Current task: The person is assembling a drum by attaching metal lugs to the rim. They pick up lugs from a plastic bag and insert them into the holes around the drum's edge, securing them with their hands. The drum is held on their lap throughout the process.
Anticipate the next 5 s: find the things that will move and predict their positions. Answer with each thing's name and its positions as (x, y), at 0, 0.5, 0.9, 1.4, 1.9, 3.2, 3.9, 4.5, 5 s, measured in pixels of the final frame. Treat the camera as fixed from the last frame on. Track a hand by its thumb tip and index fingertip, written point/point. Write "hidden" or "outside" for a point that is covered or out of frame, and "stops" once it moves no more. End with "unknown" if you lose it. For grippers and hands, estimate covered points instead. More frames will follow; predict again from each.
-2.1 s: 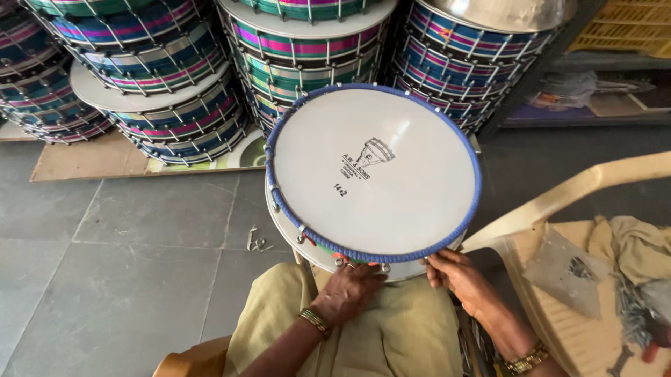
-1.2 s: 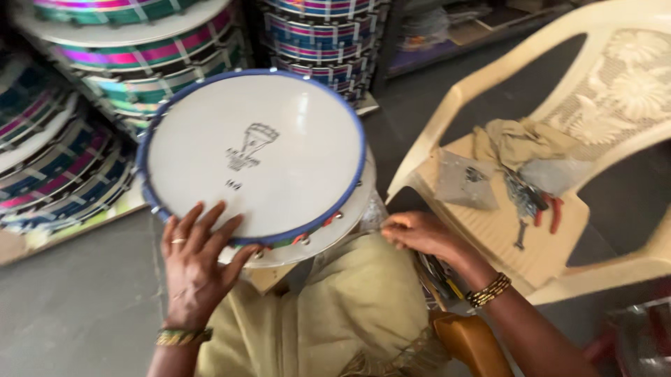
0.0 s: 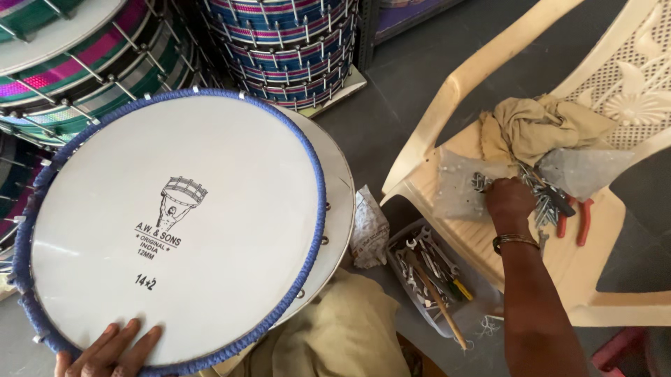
white drum with blue rim: (171, 230) (177, 230) (165, 228) (179, 226) (164, 229) (164, 229) (164, 229) (208, 204) (219, 207)
metal hook lug bolt: hidden hidden (491, 165) (404, 157) (189, 265) (182, 246) (190, 238) (204, 254) (205, 262)
left hand: (163, 360)/(152, 334) (166, 360)/(154, 329) (167, 365)/(148, 332) (197, 354)/(162, 319) (168, 276)/(154, 242) (172, 238)/(172, 250) (178, 239)/(172, 248) (44, 180)/outside (62, 162)/(48, 146)
right hand: (491, 185)/(499, 188) (478, 183)/(490, 186) (503, 156)/(507, 158) (404, 142)/(389, 138) (185, 254)/(177, 234) (189, 255)/(195, 240) (199, 248)/(202, 240) (225, 249)/(222, 240) (222, 254)/(219, 246)

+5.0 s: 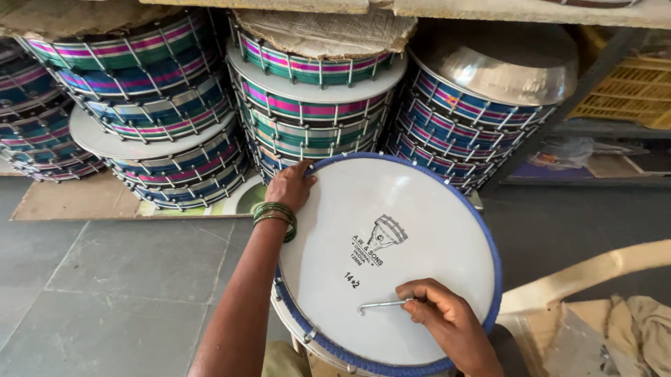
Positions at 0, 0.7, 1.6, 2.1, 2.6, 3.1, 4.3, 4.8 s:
metal hook lug bolt: (386, 304) (408, 299) (428, 291) (432, 290) (422, 276) (397, 280) (417, 247) (420, 251)
left hand: (315, 178)/(311, 163) (308, 179)/(309, 168) (300, 183)/(302, 176) (298, 182)/(299, 179) (298, 181)/(299, 175) (297, 180)/(300, 174) (419, 254)/(422, 250) (417, 255)/(422, 249)
right hand: (407, 306)/(400, 297) (431, 287)/(419, 284) (453, 280)/(443, 276) (458, 280)/(447, 274) (437, 283)/(437, 269) (418, 292)/(414, 281) (430, 266)/(420, 261) (409, 275)/(415, 272)

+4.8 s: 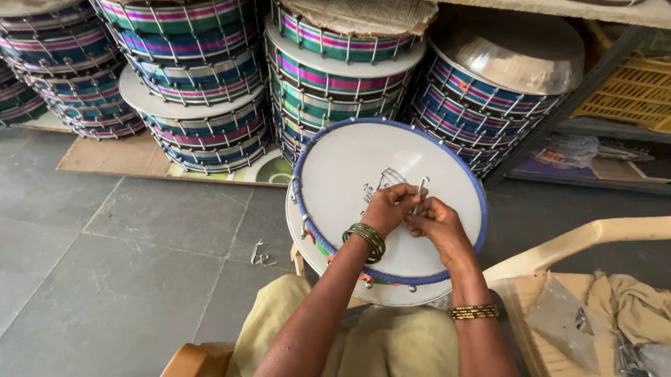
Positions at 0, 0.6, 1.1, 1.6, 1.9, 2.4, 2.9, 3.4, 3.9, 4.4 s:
metal hook lug bolt: (419, 196) (412, 195) (413, 196) (407, 194) (405, 193) (408, 198) (410, 194) (412, 201) (410, 197) (408, 194)
left hand: (417, 198)/(421, 195) (420, 198)/(417, 196) (419, 199)/(410, 199) (417, 196)/(404, 198) (415, 197)/(402, 198) (418, 196)/(401, 196) (414, 203)/(416, 192) (416, 201)/(406, 200) (417, 199)/(404, 201) (415, 199)/(407, 196)
right hand: (408, 216)/(414, 214) (409, 214)/(411, 210) (408, 216)/(411, 210) (420, 225)/(412, 211) (425, 225)/(416, 211) (409, 217)/(413, 211) (410, 220)/(415, 213) (407, 218)/(414, 207) (415, 212)/(412, 205) (410, 216)/(413, 211)

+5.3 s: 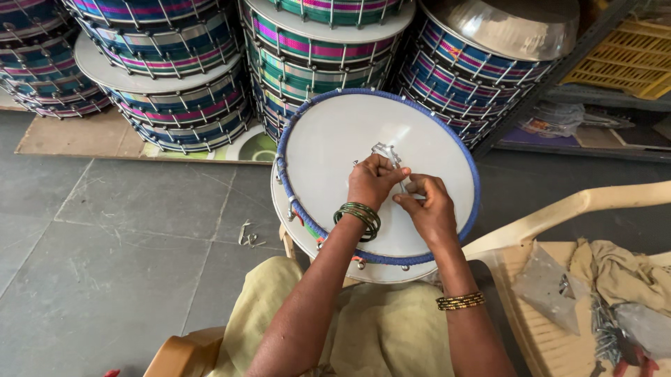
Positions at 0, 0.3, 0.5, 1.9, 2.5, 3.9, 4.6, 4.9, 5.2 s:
white drum with blue rim: (379, 176) (379, 176) (379, 176) (379, 176) (370, 168) stops
metal hook lug bolt: (397, 170) (396, 168) (398, 170) (418, 214) (386, 266) (368, 257) (368, 251) (368, 244) (367, 246)
left hand: (406, 171)/(393, 174) (407, 172)/(397, 170) (407, 172)/(397, 176) (404, 237)/(404, 227) (358, 256)/(362, 237) (353, 247)/(359, 231) (361, 251)/(365, 234) (364, 249)/(367, 237) (366, 252)/(368, 240)
right hand: (398, 197)/(407, 186) (402, 192)/(403, 188) (397, 197)/(406, 189) (416, 223)/(413, 216) (393, 272)/(395, 262) (370, 261)/(372, 257) (369, 261)/(369, 261) (360, 284)/(363, 275) (368, 279)/(364, 275)

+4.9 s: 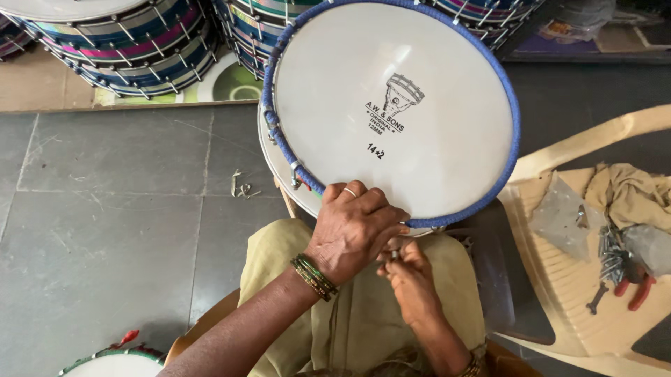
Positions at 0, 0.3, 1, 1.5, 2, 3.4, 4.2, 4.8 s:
left hand: (400, 230)/(402, 216) (401, 233)/(403, 218) (404, 232)/(407, 217) (404, 235)/(410, 217) (402, 235)/(412, 216) (412, 230)/(409, 217) (414, 233)/(413, 218) (416, 236)/(416, 219)
right hand: (387, 255)/(389, 245) (393, 246)/(388, 241) (389, 245)/(387, 241) (388, 242)/(381, 235) (398, 237)/(383, 236) (402, 233)/(384, 222) (404, 234)/(389, 222) (403, 235)/(387, 227)

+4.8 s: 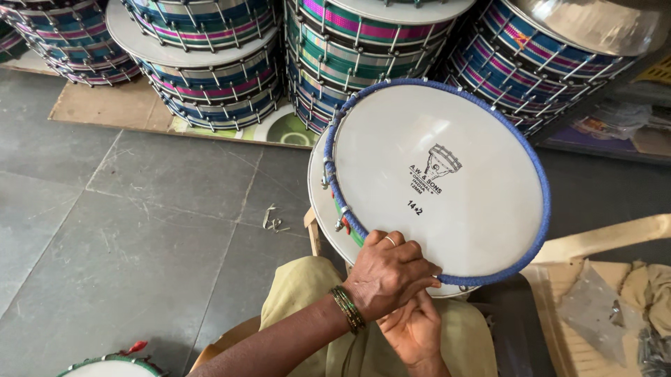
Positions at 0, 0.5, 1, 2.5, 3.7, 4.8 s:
metal hook lug bolt: (435, 278) (434, 277) (434, 279) (430, 281) (429, 283) (414, 280)
right hand: (421, 289)/(406, 278) (419, 286)/(408, 285) (420, 293)/(406, 289) (411, 294)/(403, 298) (409, 292)/(397, 298) (406, 288)/(398, 297)

